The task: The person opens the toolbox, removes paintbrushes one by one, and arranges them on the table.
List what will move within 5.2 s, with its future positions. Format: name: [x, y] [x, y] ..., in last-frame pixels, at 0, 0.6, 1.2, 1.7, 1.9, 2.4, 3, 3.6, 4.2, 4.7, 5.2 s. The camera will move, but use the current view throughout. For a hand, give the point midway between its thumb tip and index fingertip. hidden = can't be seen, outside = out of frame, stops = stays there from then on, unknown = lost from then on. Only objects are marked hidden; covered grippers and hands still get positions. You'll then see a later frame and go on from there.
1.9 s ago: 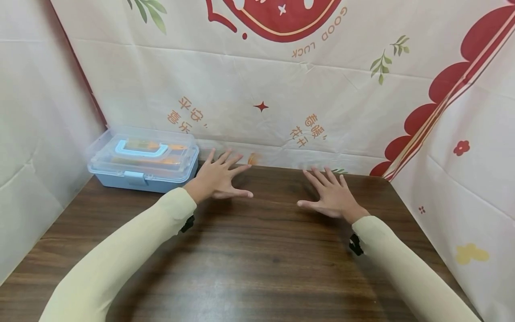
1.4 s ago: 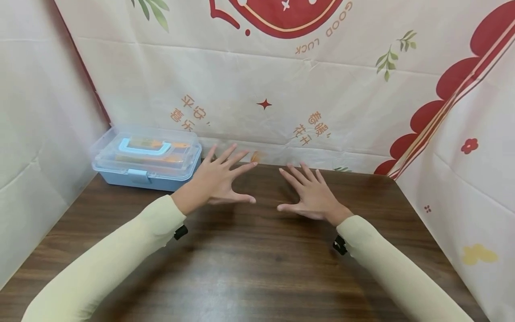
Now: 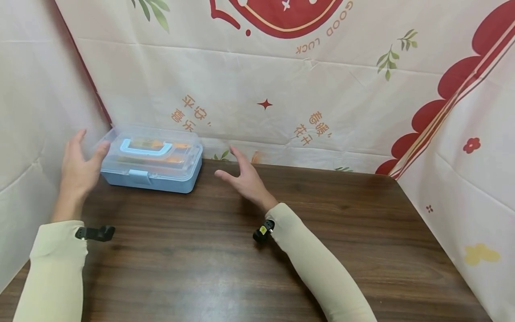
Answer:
blue toolbox with clear lid: [150, 161] [150, 161] [149, 161] [149, 161] [149, 161] [148, 160] [148, 160] [149, 160] [148, 161] [159, 162] [172, 162]
left hand: [103, 136] [106, 144] [105, 144] [102, 146] [101, 148] unknown
right hand: [231, 157] [212, 159] [202, 163] [201, 162] [201, 161] [200, 163] [197, 162] [196, 163] [196, 164] [207, 163] [224, 164]

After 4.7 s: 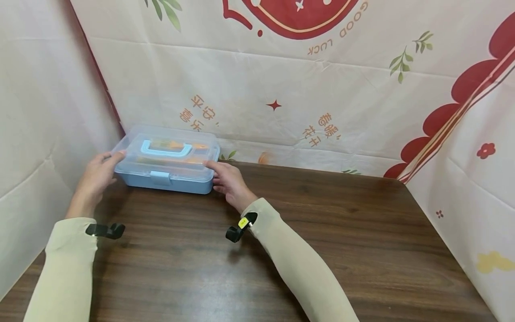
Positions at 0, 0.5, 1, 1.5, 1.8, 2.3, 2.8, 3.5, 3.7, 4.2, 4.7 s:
blue toolbox with clear lid: [167, 162] [180, 162] [197, 164] [215, 168] [228, 171] [245, 175] [260, 180] [272, 185] [275, 186] [277, 184] [278, 184]
left hand: [125, 152] [140, 154] [160, 157] [179, 160] [190, 162] [208, 167] [222, 174] [233, 180] [235, 181] stops
right hand: [215, 163] [232, 164] [250, 167] [269, 169] [282, 172] [301, 178] [316, 183] [329, 192] [331, 192] stops

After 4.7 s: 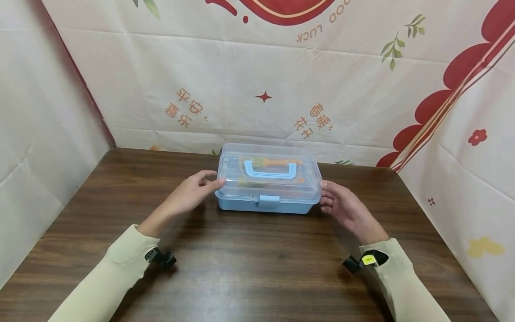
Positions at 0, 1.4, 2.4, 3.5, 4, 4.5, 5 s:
right hand: [328, 185] [292, 212] [284, 206] stops

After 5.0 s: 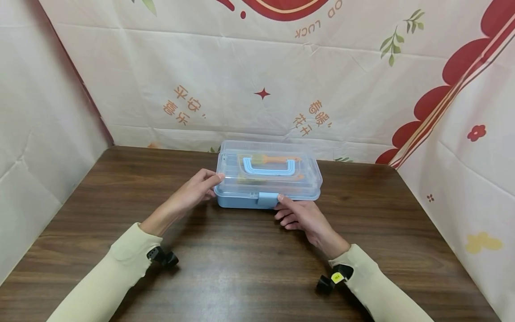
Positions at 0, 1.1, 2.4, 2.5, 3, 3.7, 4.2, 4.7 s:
right hand: [286, 204] [287, 206] [284, 219] [284, 219] [283, 216] [327, 180] [332, 173] [326, 177]

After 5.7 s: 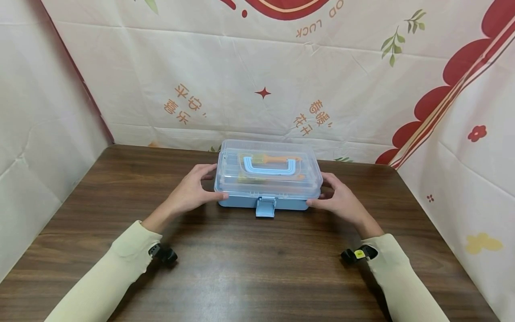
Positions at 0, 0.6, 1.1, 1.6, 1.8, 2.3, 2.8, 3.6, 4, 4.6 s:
left hand: [231, 179] [231, 181] [231, 180] [231, 177] [231, 177] [231, 177] [231, 171] [228, 171] [226, 168] [227, 164]
right hand: [318, 186] [317, 187] [317, 186] [318, 184] [318, 184] [319, 184] [321, 184] [325, 178] [330, 170] [329, 171]

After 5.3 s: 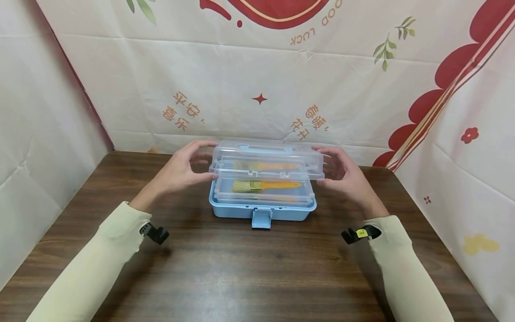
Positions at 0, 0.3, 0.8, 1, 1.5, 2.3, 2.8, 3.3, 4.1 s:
left hand: [226, 159] [228, 157] [227, 150] [226, 147] [225, 137] [219, 144] [220, 159] stops
right hand: [325, 165] [325, 161] [325, 155] [325, 152] [326, 143] [327, 153] [321, 166] stops

